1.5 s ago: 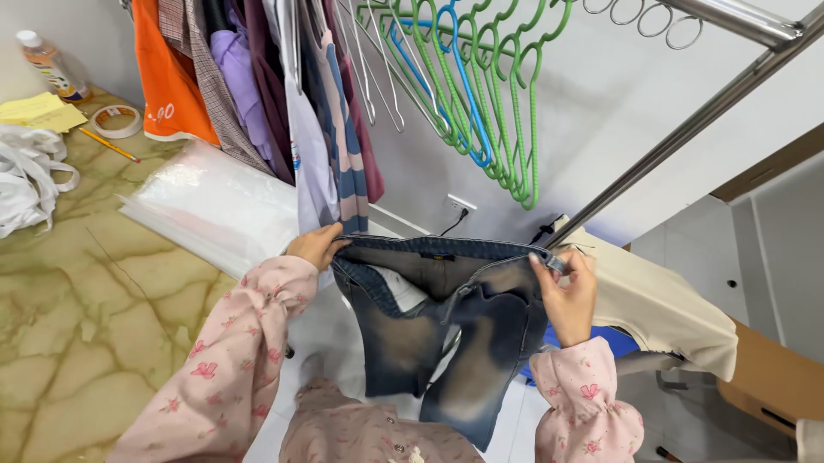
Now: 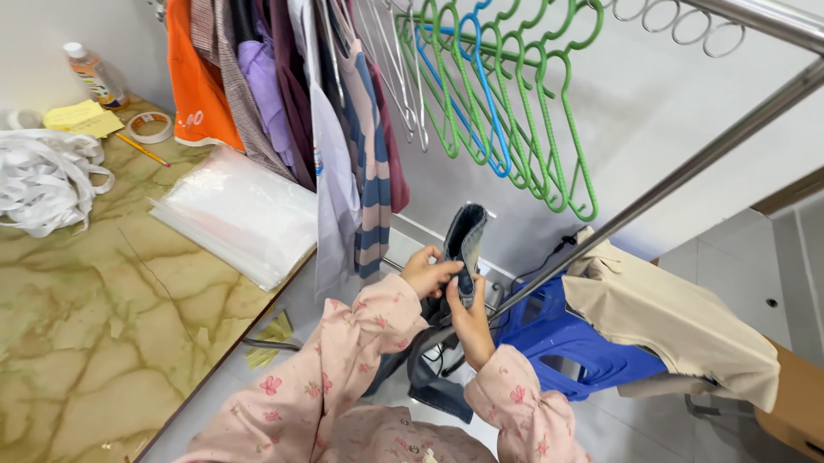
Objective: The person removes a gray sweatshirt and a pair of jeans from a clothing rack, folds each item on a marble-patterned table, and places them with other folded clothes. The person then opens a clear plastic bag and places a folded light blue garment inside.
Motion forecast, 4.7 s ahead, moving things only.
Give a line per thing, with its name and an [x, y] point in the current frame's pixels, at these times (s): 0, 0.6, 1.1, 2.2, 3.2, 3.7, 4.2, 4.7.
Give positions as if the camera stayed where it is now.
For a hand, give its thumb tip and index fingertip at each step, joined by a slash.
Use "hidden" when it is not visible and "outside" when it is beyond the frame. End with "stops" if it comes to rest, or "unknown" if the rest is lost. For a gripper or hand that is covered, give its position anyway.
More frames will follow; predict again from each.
faded blue jeans: [451, 289] [417, 301] [422, 315] [265, 320] [6, 370] [50, 289] [110, 302] [132, 318]
left hand: [462, 263]/[446, 264] [424, 280]/[415, 279] [440, 268]/[438, 260] [197, 303]/[198, 302] outside outside [46, 242]/[37, 230] [69, 305]/[85, 294]
right hand: [459, 278]/[458, 279] [411, 286]/[441, 259] [430, 276]/[442, 254] [282, 265]/[277, 242] outside/[7, 248] outside/[6, 154] [74, 212]/[82, 194] [147, 248]/[124, 247]

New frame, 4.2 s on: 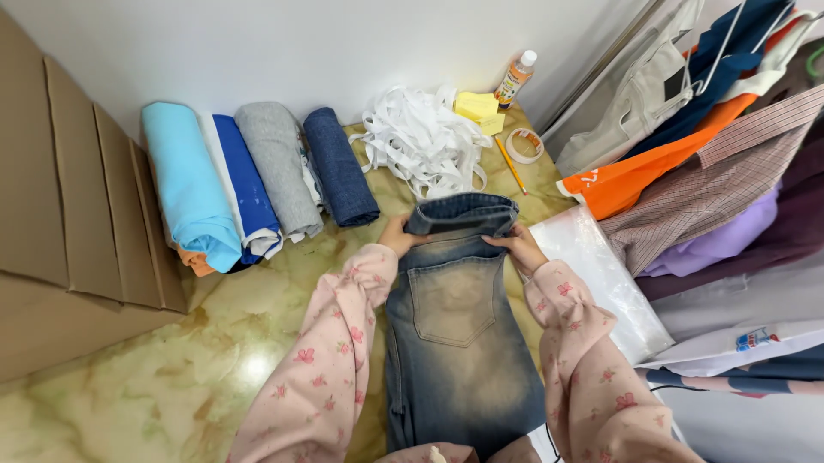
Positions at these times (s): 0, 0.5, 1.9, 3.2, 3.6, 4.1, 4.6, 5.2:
faded blue jeans: [458, 328] [453, 341] [446, 356] [449, 332] [448, 338] [434, 339] [446, 355] [436, 324]
left hand: [435, 239]/[428, 220] [409, 290]/[429, 294] [424, 321]/[410, 282] [420, 321]/[424, 292] [409, 296]/[413, 286] [416, 308]/[387, 277] [422, 341]/[411, 300] [399, 289]/[409, 265]
right hand: [477, 235]/[483, 216] [489, 283]/[476, 273] [458, 296]/[443, 277] [468, 292]/[451, 256] [459, 293]/[426, 244] [458, 303]/[441, 265] [464, 341]/[442, 288] [457, 280]/[441, 249]

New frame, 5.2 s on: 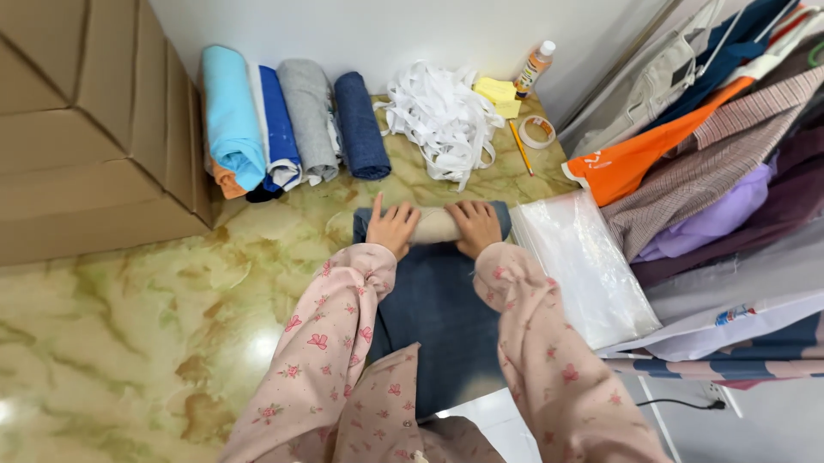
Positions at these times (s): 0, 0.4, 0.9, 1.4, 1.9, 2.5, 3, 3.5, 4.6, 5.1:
faded blue jeans: [434, 277] [436, 291] [436, 302] [432, 307] [421, 299] [406, 287] [406, 292] [409, 293] [422, 288] [417, 286]
left hand: [404, 240]/[416, 214] [418, 282]/[419, 266] [422, 293]/[424, 271] [407, 303]/[405, 256] [386, 292]/[375, 253] [360, 279]/[363, 254] [374, 287]/[363, 264] [377, 300]/[369, 257] [363, 259]/[339, 274] [358, 260]/[349, 287]
right hand: [459, 240]/[447, 207] [450, 302]/[445, 258] [444, 285]/[424, 231] [445, 311]/[431, 253] [436, 279]/[422, 241] [429, 268]/[408, 241] [420, 285]/[394, 227] [422, 311]/[404, 247] [459, 237]/[473, 224] [459, 233]/[479, 243]

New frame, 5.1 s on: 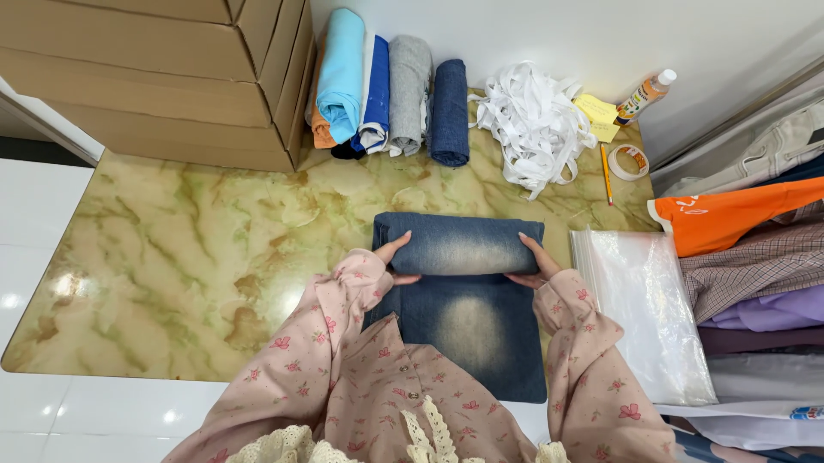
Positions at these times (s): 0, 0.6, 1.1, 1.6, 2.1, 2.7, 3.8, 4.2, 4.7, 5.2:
faded blue jeans: [461, 270] [465, 288] [442, 286] [454, 294] [459, 291] [454, 263] [455, 244] [454, 261] stops
left hand: [415, 227]/[397, 253] [417, 273]/[398, 246] [409, 276]/[396, 257] [442, 262]/[432, 247] [423, 288]/[441, 243] [427, 254]/[441, 224] [426, 241]/[451, 194] [429, 258]/[449, 214] [418, 279]/[438, 241] [423, 266]/[439, 242]
right hand: [518, 231]/[533, 249] [510, 275]/[523, 263] [472, 291]/[460, 228] [467, 308]/[463, 249] [475, 294]/[470, 246] [474, 271]/[468, 235] [472, 250]/[474, 199] [473, 273]/[471, 222] [476, 297]/[473, 252] [465, 261]/[475, 213]

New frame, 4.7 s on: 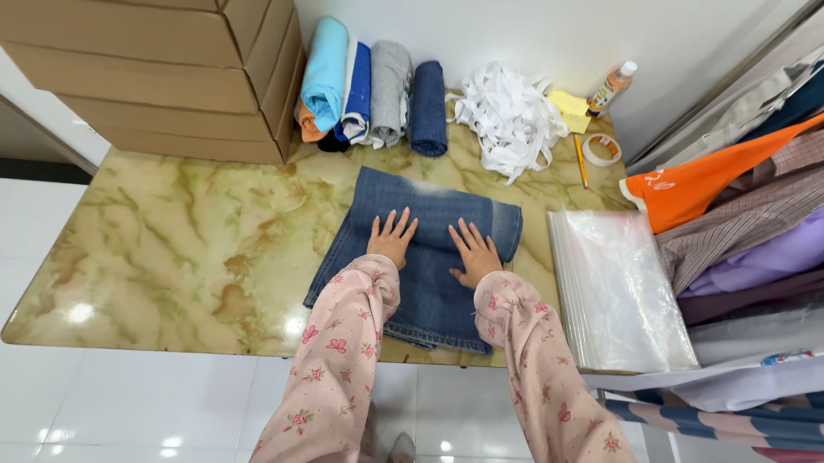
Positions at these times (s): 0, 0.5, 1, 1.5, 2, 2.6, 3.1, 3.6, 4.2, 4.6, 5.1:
faded blue jeans: [431, 247] [433, 244] [423, 237] [422, 243] [422, 224] [418, 234] [427, 239] [415, 226] [417, 226] [414, 231] [420, 233]
left hand: [398, 258]/[416, 221] [402, 246]/[418, 223] [405, 228]/[413, 212] [404, 241]/[416, 198] [401, 221]/[411, 188] [395, 258]/[410, 208] [407, 265]/[420, 208] [393, 244]/[413, 199] [416, 222]/[392, 234] [418, 230]/[382, 226] [422, 236]/[391, 225]
right hand: [453, 274]/[448, 229] [442, 238]/[449, 192] [436, 235]/[443, 183] [431, 249]/[432, 195] [433, 232]/[436, 181] [436, 256]/[440, 216] [438, 248]/[433, 204] [416, 241]/[446, 210] [417, 227]/[455, 221] [429, 239]/[449, 234] [414, 245]/[446, 233]

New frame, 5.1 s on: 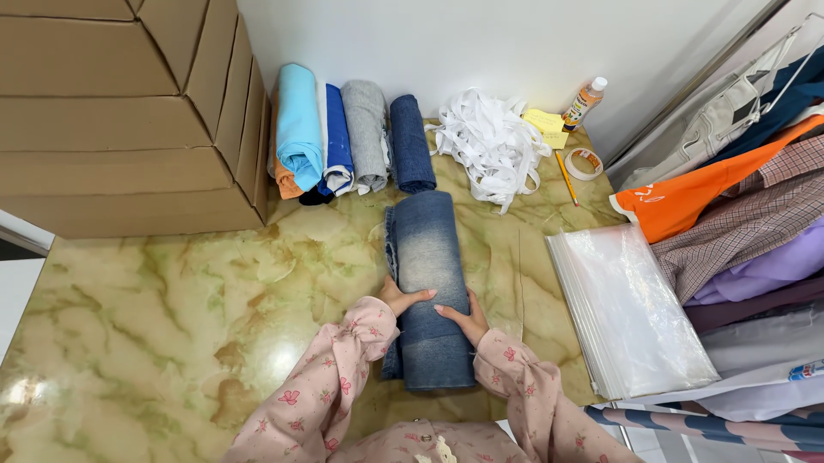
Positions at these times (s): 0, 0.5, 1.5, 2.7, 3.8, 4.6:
faded blue jeans: [430, 286] [447, 180] [448, 139] [453, 155] stops
left hand: [436, 292]/[397, 279] [452, 187]/[414, 180] [447, 129]/[440, 120] [395, 185]/[406, 183] [340, 343]/[323, 331] [342, 381]/[335, 353]
right hand: [430, 305]/[456, 280] [454, 187]/[479, 171] [450, 136]/[452, 124] [494, 174]/[493, 164] [589, 324]/[591, 318] [553, 333]/[555, 318]

